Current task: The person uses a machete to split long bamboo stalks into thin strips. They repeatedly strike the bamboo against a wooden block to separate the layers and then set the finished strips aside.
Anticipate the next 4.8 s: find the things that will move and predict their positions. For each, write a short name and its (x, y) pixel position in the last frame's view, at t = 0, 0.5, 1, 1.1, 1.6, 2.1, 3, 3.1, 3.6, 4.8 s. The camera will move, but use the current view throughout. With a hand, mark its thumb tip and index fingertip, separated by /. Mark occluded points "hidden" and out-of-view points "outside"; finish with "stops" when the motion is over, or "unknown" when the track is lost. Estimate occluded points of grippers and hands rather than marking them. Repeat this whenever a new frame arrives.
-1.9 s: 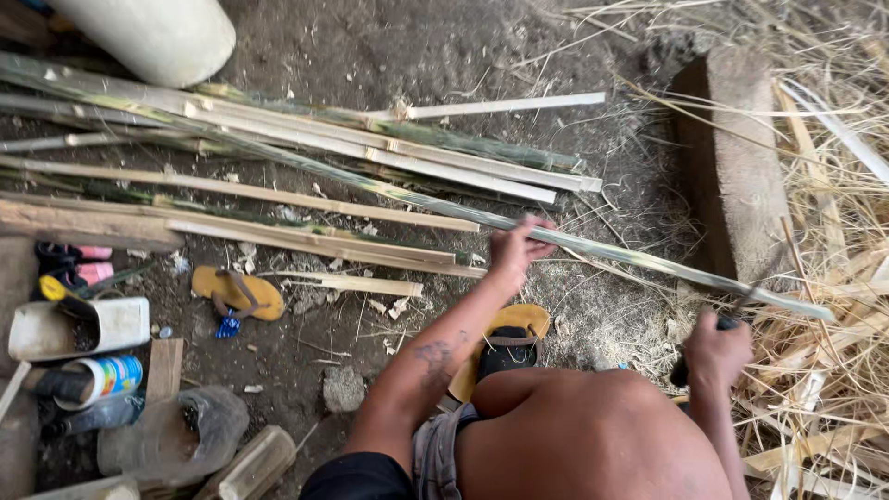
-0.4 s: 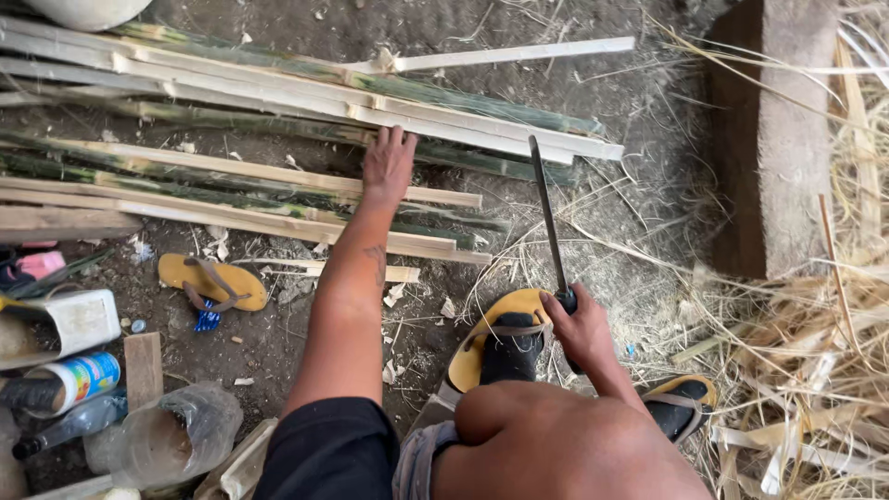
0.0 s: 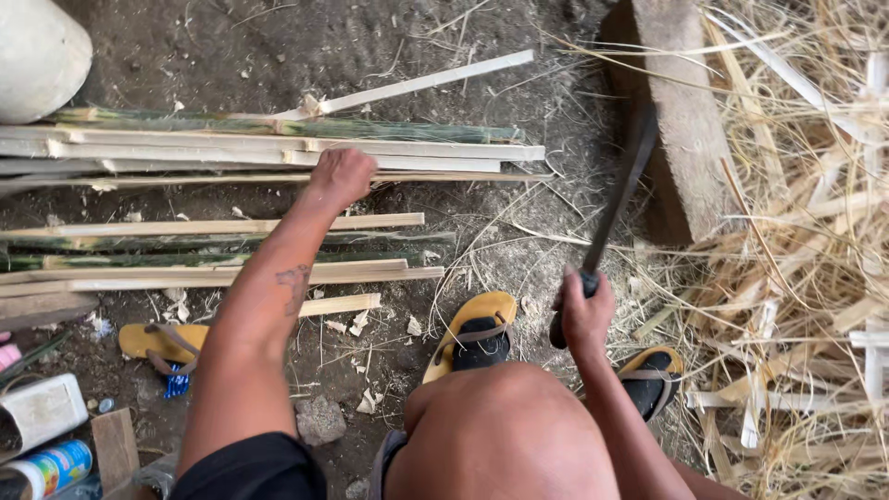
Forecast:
machete with dark handle: (606, 229) (641, 255) (578, 251) (560, 248) (541, 256) (550, 226) (619, 193) (575, 193) (669, 206) (647, 212)
long green and pale bamboo strip: (264, 178) (489, 168) (432, 177) (437, 174) (450, 175) (522, 181) (574, 182) (586, 184) (627, 176) (600, 163)
left hand: (362, 173)/(366, 177) (587, 131)/(592, 99) (415, 173)/(420, 175) (421, 172)/(424, 169) (448, 170)/(444, 172) (496, 178)/(498, 158) (454, 213)/(435, 209) (454, 214)/(441, 221) (479, 195)/(460, 174) (560, 176)/(561, 179)
right hand: (567, 270)/(572, 281) (602, 302)/(623, 304) (573, 322)/(600, 304) (563, 321)/(590, 299) (552, 324)/(574, 305) (557, 299)/(583, 280) (586, 270)/(610, 263) (571, 274)/(589, 259) (634, 269)/(652, 268) (679, 275)/(690, 264)

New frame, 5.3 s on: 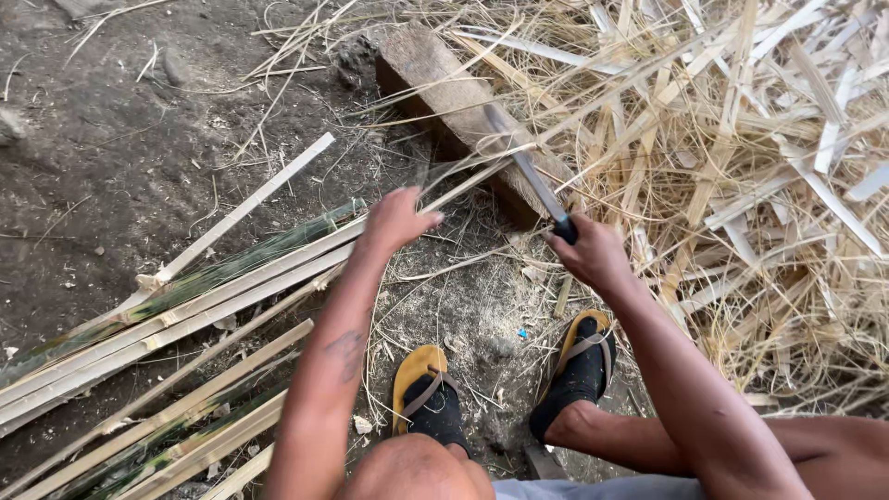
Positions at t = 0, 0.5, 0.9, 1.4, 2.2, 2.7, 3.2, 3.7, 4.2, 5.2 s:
machete with dark handle: (533, 178) (505, 208) (524, 190) (564, 169) (636, 207) (528, 233) (549, 269) (551, 271) (558, 263) (582, 251)
long green and pale bamboo strip: (410, 219) (397, 240) (375, 254) (370, 250) (358, 245) (309, 268) (309, 268) (309, 268) (309, 268) (327, 251)
thin bamboo sliver: hidden hidden hidden hidden hidden (423, 106) (547, 147) (538, 138) (607, 141) (697, 161)
left hand: (432, 221)/(416, 207) (406, 234)/(403, 238) (375, 254)/(368, 260) (386, 256)/(379, 257) (377, 232)/(372, 238) (401, 135)/(410, 146) (485, 247)/(463, 256) (453, 242)/(445, 251) (472, 245)/(474, 249) (364, 238)/(361, 227)
right hand: (548, 241)/(565, 245) (539, 260)/(552, 263) (550, 253)/(561, 249) (571, 236)/(586, 236) (599, 255)/(613, 259) (510, 281)/(521, 280) (523, 318)/(538, 311) (529, 312)/(540, 314) (546, 312)/(554, 314) (549, 289)/(555, 293)

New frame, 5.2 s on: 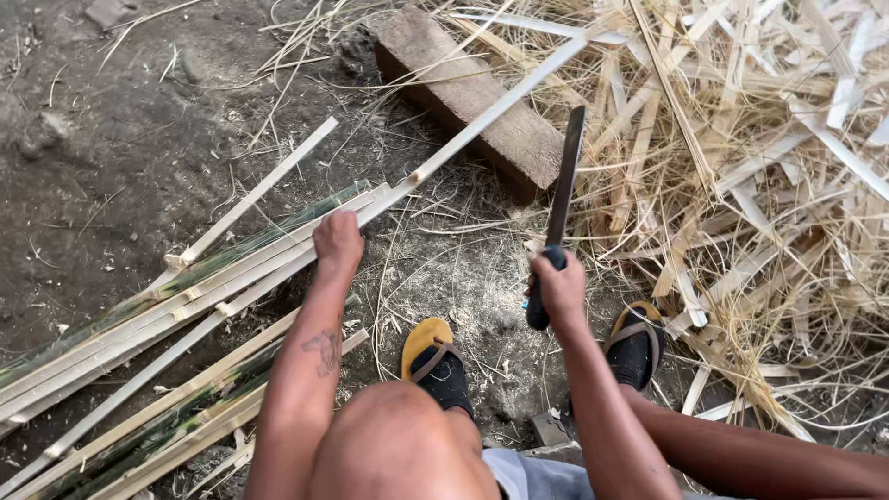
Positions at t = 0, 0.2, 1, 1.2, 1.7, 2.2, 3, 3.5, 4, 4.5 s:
machete with dark handle: (558, 218) (520, 245) (504, 258) (499, 218) (479, 204) (466, 214) (429, 264) (502, 173) (471, 193) (494, 161)
long green and pale bamboo strip: (320, 244) (390, 190) (478, 123) (522, 111) (540, 107) (561, 116) (536, 117) (538, 119) (493, 156) (472, 154)
left hand: (355, 232)/(352, 223) (437, 175)/(425, 143) (402, 196)/(380, 169) (393, 285)/(373, 263) (403, 292)/(396, 300) (398, 290)/(391, 294) (365, 310)/(361, 312) (380, 297)/(369, 300) (353, 321)/(345, 323) (359, 300)/(345, 289)
right hand: (531, 257)/(538, 262) (492, 273)/(500, 277) (489, 290)/(503, 289) (515, 283)/(530, 277) (522, 253)/(535, 258) (518, 257)/(517, 255) (514, 245)/(509, 235) (539, 230)/(558, 226) (517, 245)/(524, 241) (533, 226)/(541, 211)

